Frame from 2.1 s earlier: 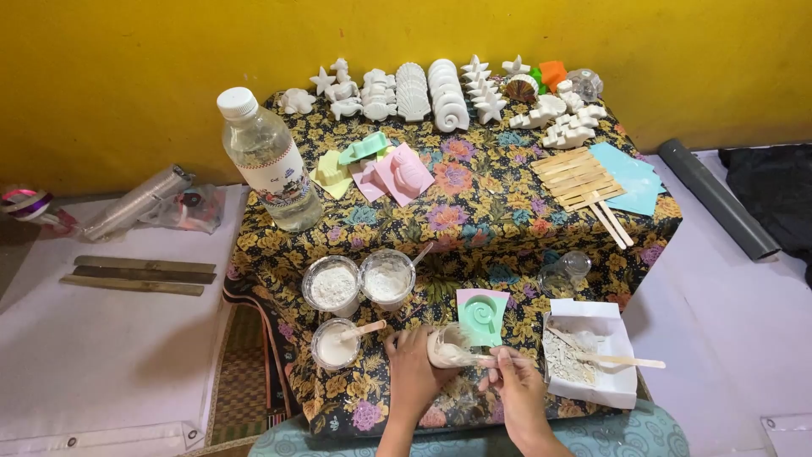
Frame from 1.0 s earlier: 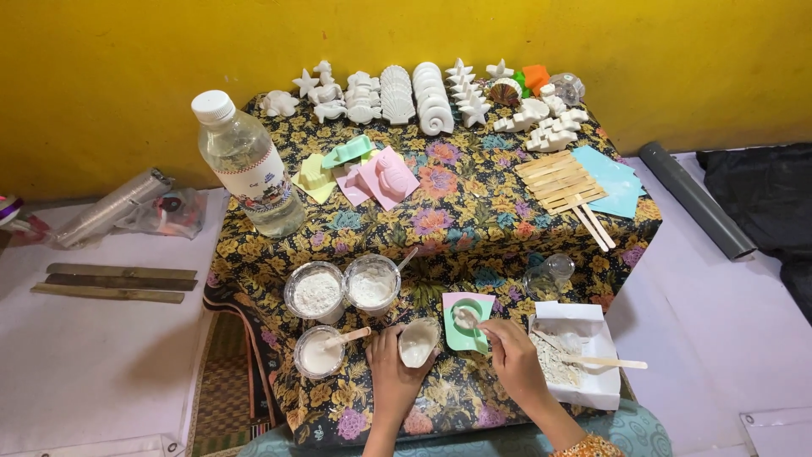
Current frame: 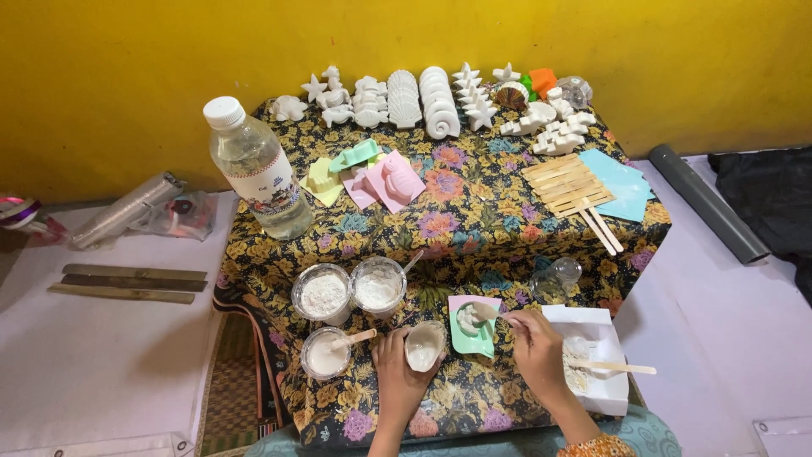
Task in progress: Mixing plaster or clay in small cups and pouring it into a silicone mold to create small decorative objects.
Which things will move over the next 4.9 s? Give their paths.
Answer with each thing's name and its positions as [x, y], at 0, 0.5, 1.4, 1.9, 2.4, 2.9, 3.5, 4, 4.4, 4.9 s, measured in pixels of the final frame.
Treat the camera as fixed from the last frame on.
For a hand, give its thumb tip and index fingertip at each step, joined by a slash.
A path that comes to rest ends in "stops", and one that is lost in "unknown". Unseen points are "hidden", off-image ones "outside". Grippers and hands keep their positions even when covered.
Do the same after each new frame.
small plastic mixing cup of wet plaster: [424, 345] [426, 355] [435, 359] [425, 347] [423, 344] [425, 345] [423, 346] [424, 345] [418, 352] [415, 365]
plaster-coated plastic spoon: [504, 317] [448, 360] [470, 370] [478, 346] [503, 315] [503, 309] [498, 310] [501, 308] [501, 310] [424, 380]
right hand: [519, 327]/[506, 315] [459, 366]/[443, 363] [469, 367]/[453, 370] [502, 344]/[490, 344] [520, 311]/[512, 308] [511, 312]/[504, 305] [511, 315]/[498, 307] [511, 314]/[497, 307] [518, 313]/[505, 309] [431, 394]/[418, 396]

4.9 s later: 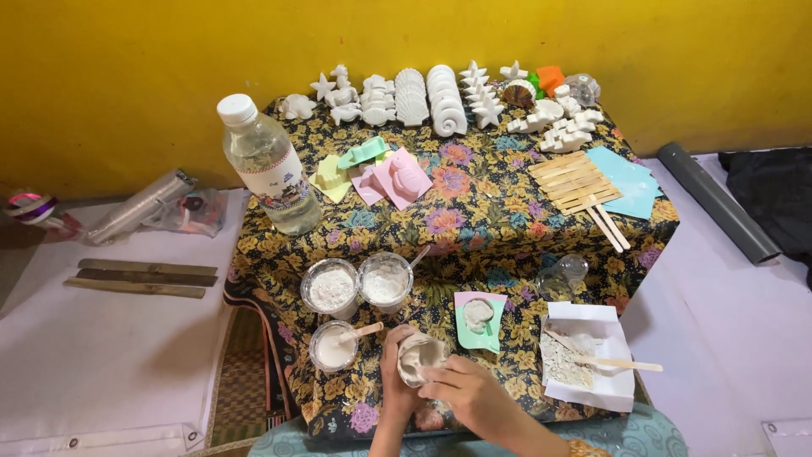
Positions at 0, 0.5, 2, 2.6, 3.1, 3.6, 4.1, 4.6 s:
plaster-coated plastic spoon: [429, 373] [434, 376] [511, 312] [495, 317] [496, 310] [495, 304] [498, 303] [437, 364]
left hand: [431, 354]/[413, 332] [434, 359]/[412, 332] [448, 360]/[417, 331] [448, 357]/[420, 330] [449, 358]/[419, 330] [447, 358]/[417, 330] [438, 371]/[411, 329] [444, 363]/[428, 338]
right hand: [435, 387]/[422, 389] [455, 394]/[433, 398] [534, 309]/[523, 307] [510, 320]/[496, 318] [522, 310]/[499, 312] [511, 303]/[493, 301] [517, 308]/[498, 304] [444, 372]/[431, 375]

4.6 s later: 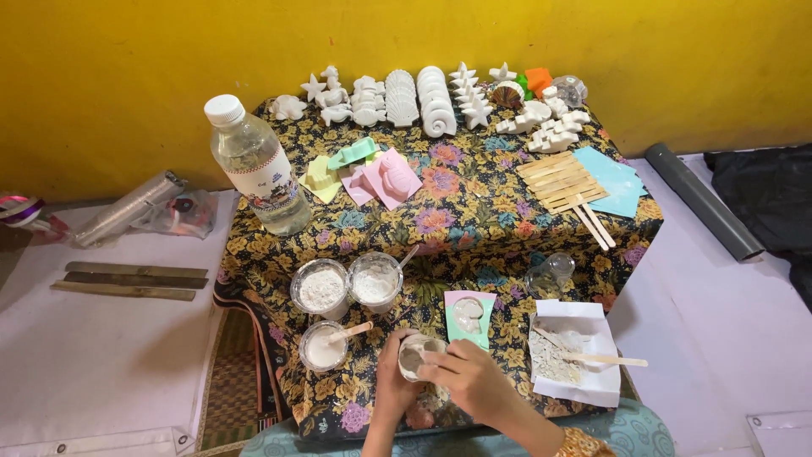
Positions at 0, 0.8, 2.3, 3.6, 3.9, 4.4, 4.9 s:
small plastic mixing cup of wet plaster: [419, 357] [421, 362] [426, 353] [404, 338] [405, 337] [410, 339] [413, 347]
plaster-coated plastic spoon: [428, 362] [434, 362] [446, 372] [490, 319] [489, 318] [496, 311] [468, 331]
left hand: [435, 361]/[419, 336] [447, 376]/[431, 339] [418, 355]/[402, 331] [429, 345]/[397, 328] [429, 345]/[395, 329] [431, 355]/[396, 329] [430, 360]/[402, 330]
right hand: [434, 370]/[422, 372] [456, 361]/[446, 383] [462, 378]/[447, 381] [508, 333]/[491, 322] [508, 323]/[493, 320] [516, 316]/[497, 314] [500, 344]/[485, 345]

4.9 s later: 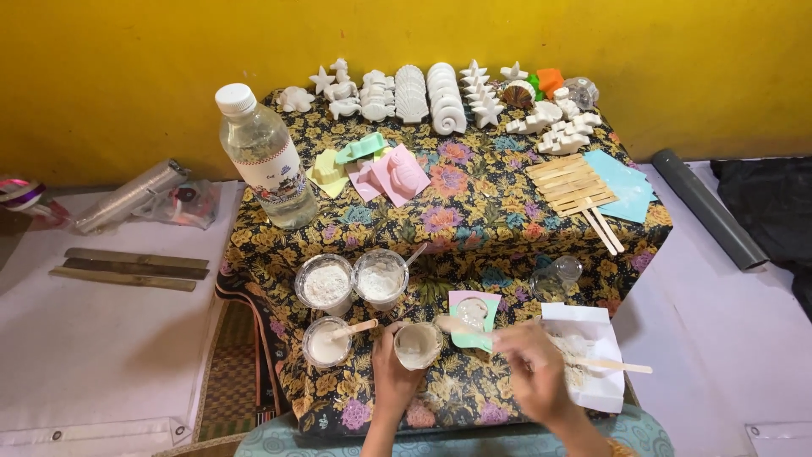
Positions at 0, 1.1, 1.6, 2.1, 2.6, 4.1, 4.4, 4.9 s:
small plastic mixing cup of wet plaster: [416, 345] [414, 355] [425, 358] [421, 344] [412, 338] [409, 333] [411, 330] [394, 326]
plaster-coated plastic spoon: [475, 331] [428, 369] [451, 368] [469, 354] [490, 329] [494, 312] [470, 323] [411, 322]
left hand: [433, 359]/[405, 328] [424, 354]/[403, 331] [426, 353]/[409, 331] [430, 358]/[399, 326] [427, 356]/[398, 327] [428, 346]/[396, 324] [426, 348]/[396, 321] [414, 338]/[375, 326]
right hand: [506, 346]/[492, 347] [446, 382]/[431, 384] [454, 358]/[441, 367] [493, 361]/[487, 357] [511, 347]/[492, 335] [506, 318]/[492, 312] [486, 328]/[475, 325] [490, 346]/[521, 322]

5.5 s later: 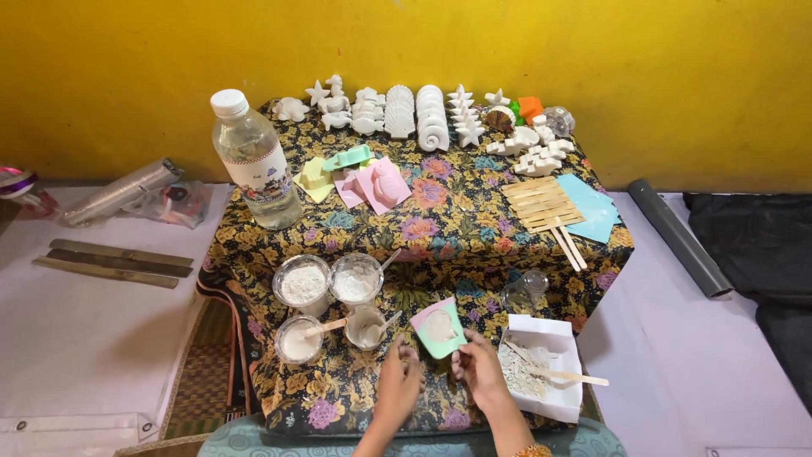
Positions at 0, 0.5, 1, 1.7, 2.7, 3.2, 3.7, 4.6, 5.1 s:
left hand: [418, 358]/[402, 333] [411, 329]/[413, 331] [409, 341]/[413, 343] [415, 337]/[416, 325] [415, 341]/[418, 328] [414, 343]/[413, 328] [414, 341]/[416, 328] [411, 337]/[411, 324] [416, 344]/[413, 328]
right hand: [460, 348]/[456, 334] [458, 347]/[465, 329] [465, 325]/[465, 313] [451, 329]/[469, 305] [447, 312]/[440, 309] [481, 317]/[469, 337] [435, 348]/[444, 360] [460, 332]/[460, 305] [460, 337]/[464, 313]

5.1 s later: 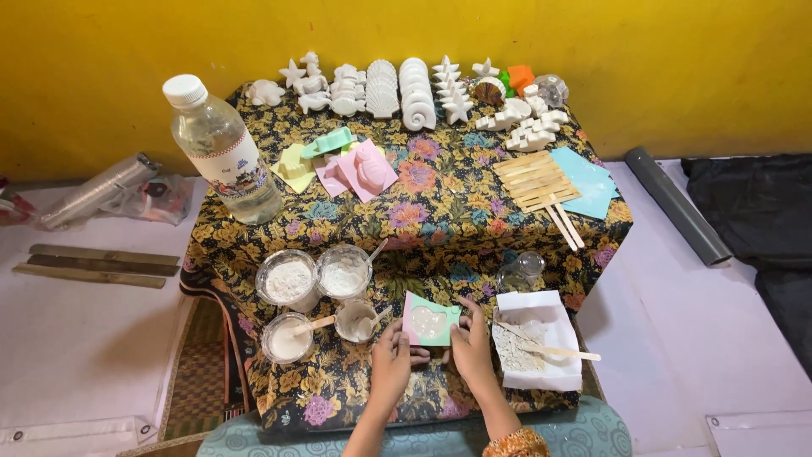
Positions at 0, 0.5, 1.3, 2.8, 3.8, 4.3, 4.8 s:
green and pink silicone snail mold: [430, 321] [429, 327] [433, 323] [431, 324] [435, 322] [444, 329] [449, 329]
left hand: [408, 336]/[405, 318] [414, 348]/[397, 327] [408, 333]/[415, 336] [405, 331]/[405, 324] [413, 329]/[420, 322] [422, 333]/[438, 324] [424, 335]/[430, 318]
right hand: [453, 325]/[457, 300] [455, 327]/[466, 300] [459, 331]/[462, 314] [447, 343]/[454, 322] [452, 342]/[458, 320] [481, 335]/[473, 321] [568, 226]/[555, 242]

